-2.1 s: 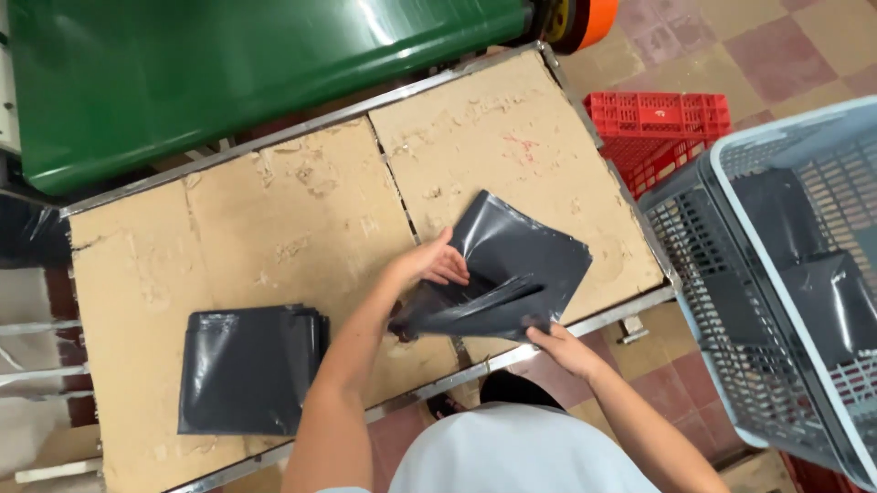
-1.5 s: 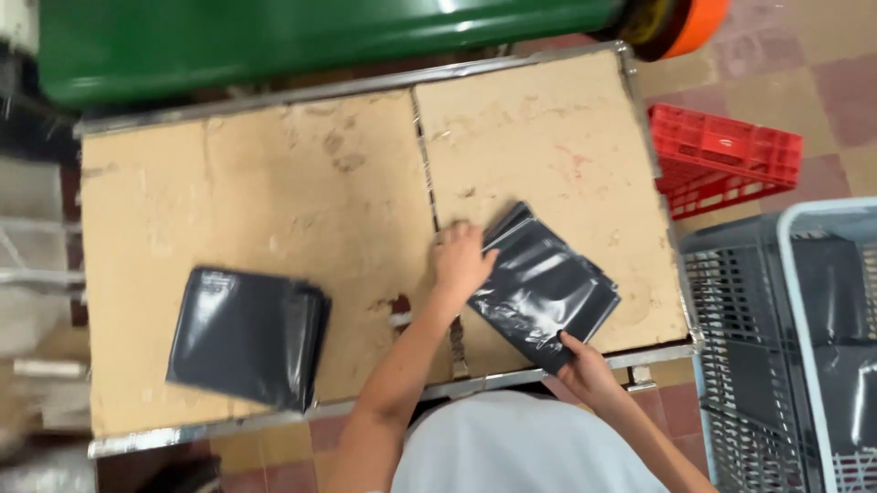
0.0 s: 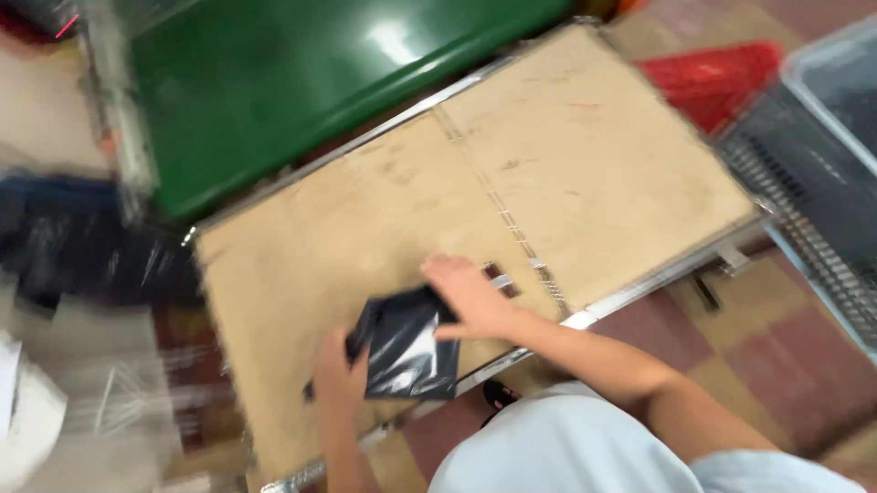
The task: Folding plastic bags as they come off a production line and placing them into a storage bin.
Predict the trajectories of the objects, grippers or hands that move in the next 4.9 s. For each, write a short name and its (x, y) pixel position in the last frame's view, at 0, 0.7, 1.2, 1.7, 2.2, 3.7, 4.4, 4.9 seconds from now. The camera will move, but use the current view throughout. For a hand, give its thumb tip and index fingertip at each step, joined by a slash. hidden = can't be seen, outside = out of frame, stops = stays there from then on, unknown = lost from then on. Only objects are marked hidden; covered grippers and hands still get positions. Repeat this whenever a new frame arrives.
folded black plastic bag bundle: (407, 342) (857, 143) (858, 120) (813, 158) outside hidden hidden hidden
folded black plastic bag bundle: (391, 356) (852, 154) (834, 136) (800, 169) hidden hidden hidden hidden
left hand: (363, 346)/(346, 330) (693, 229)/(671, 199) (635, 260)/(614, 247) (626, 259)/(608, 247) (559, 279)/(546, 267) (361, 318)/(344, 312) (324, 214)/(324, 218) (274, 177)/(291, 180)
right hand: (432, 337)/(422, 272) outside outside (846, 165)/(846, 175) outside (514, 245)/(538, 207) (501, 131)/(499, 134) (476, 85)/(470, 95)

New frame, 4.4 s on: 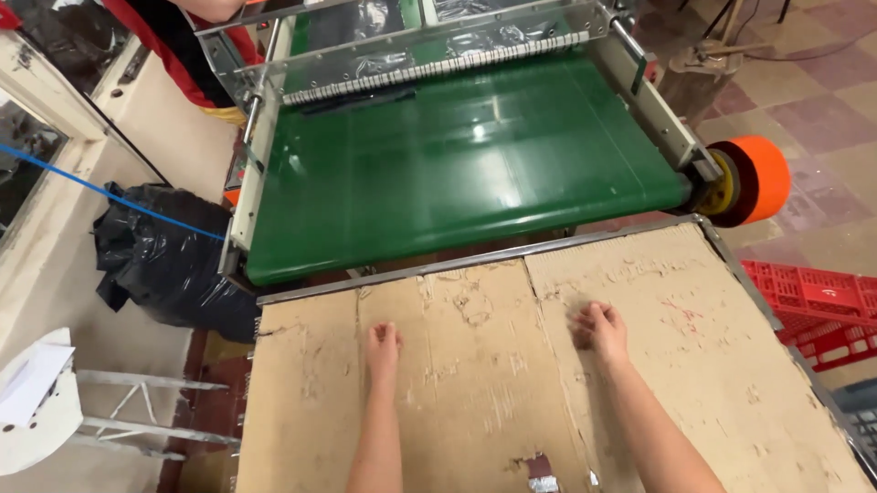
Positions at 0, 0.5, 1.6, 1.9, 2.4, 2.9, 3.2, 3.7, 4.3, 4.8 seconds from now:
black plastic bag bundle: (351, 48) (351, 48) (310, 473) outside (359, 404) (357, 398) (366, 414) (380, 419) (391, 471) outside
left hand: (392, 322)/(390, 324) (360, 277)/(373, 281) outside outside outside outside outside (415, 438)/(392, 403) (272, 409)/(314, 405) (351, 454)/(327, 427)
right hand: (594, 304)/(591, 305) (579, 249)/(570, 253) outside outside (470, 391)/(468, 392) (462, 445)/(477, 433) (478, 472)/(493, 458) (442, 331)/(442, 292) (457, 426)/(451, 415) outside/(397, 452)

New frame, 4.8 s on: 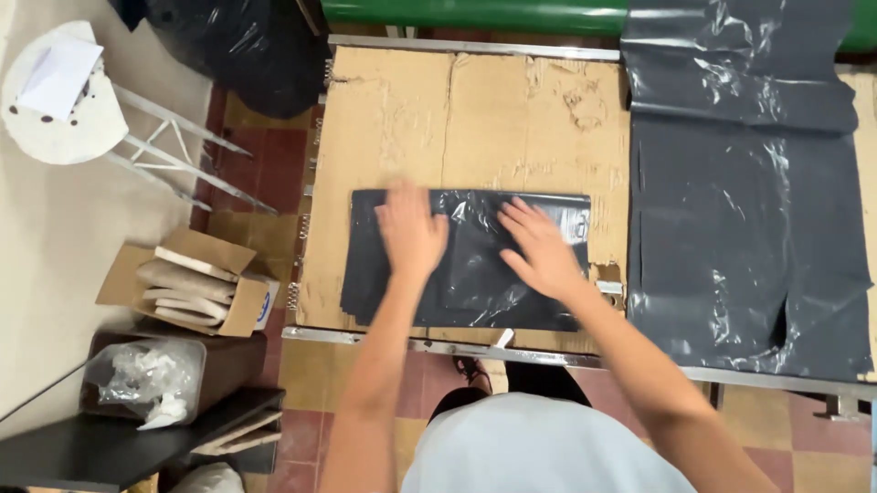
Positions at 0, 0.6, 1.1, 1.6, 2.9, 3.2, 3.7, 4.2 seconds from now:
black plastic bag bundle: (469, 260) (478, 259) (487, 261) (448, 267) stops
black plastic bag bundle: (747, 185) (747, 185) (747, 185) (721, 197) (685, 195) (708, 186) (738, 241) (707, 235)
left hand: (437, 222)/(420, 190) (411, 330)/(409, 326) (429, 244)/(435, 249) (489, 257)/(481, 223) (641, 270)/(635, 271) (642, 341)/(663, 292) (682, 380)/(712, 382) (710, 180)/(696, 186)
right hand: (497, 260)/(500, 225) (457, 341)/(450, 296) (533, 311)/(525, 303) (742, 294)/(771, 271) (836, 304)/(870, 290) outside outside outside

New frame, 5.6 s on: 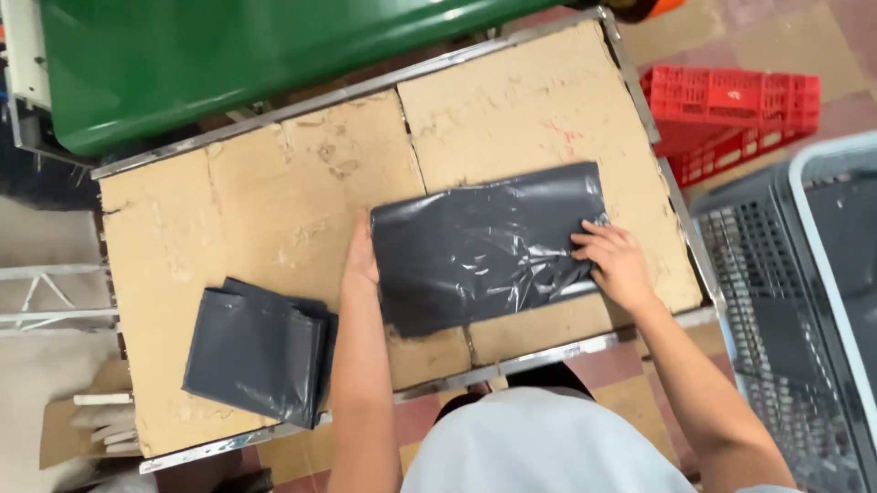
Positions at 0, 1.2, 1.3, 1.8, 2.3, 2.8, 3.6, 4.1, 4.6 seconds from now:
black plastic bag bundle: (258, 352) (258, 352) (258, 352) (258, 352) (276, 345) (273, 355) (278, 346) (401, 356) outside
black plastic bag bundle: (486, 249) (537, 251) (539, 251) (557, 278) (454, 315) (224, 364) (249, 358) (438, 408) outside
left hand: (361, 212)/(386, 212) (477, 233)/(459, 247) (481, 226)/(457, 235) (509, 265)/(492, 267) (176, 362)/(160, 358) (147, 353)/(176, 340) (235, 314)/(215, 304) (389, 374)/(382, 353) (753, 290)/(757, 288)
right hand: (589, 263)/(576, 256) (571, 284)/(564, 288) (575, 286)/(562, 285) (585, 249)/(585, 220) (497, 297)/(508, 306) (265, 331)/(271, 328) (259, 451)/(241, 412) (471, 381)/(464, 354) outside

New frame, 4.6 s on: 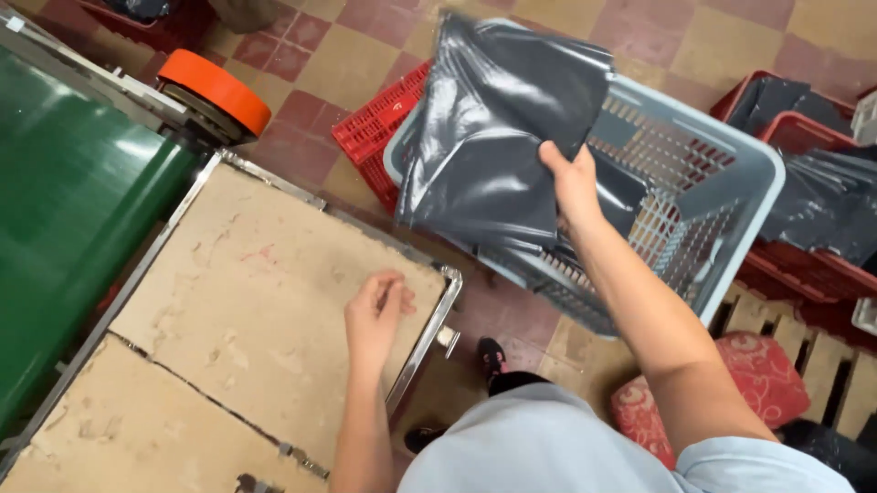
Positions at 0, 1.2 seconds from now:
black plastic bag bundle: (502, 137) (447, 225)
left hand: (395, 286)/(400, 281) outside
right hand: (540, 147)/(547, 136) (425, 282)/(423, 268)

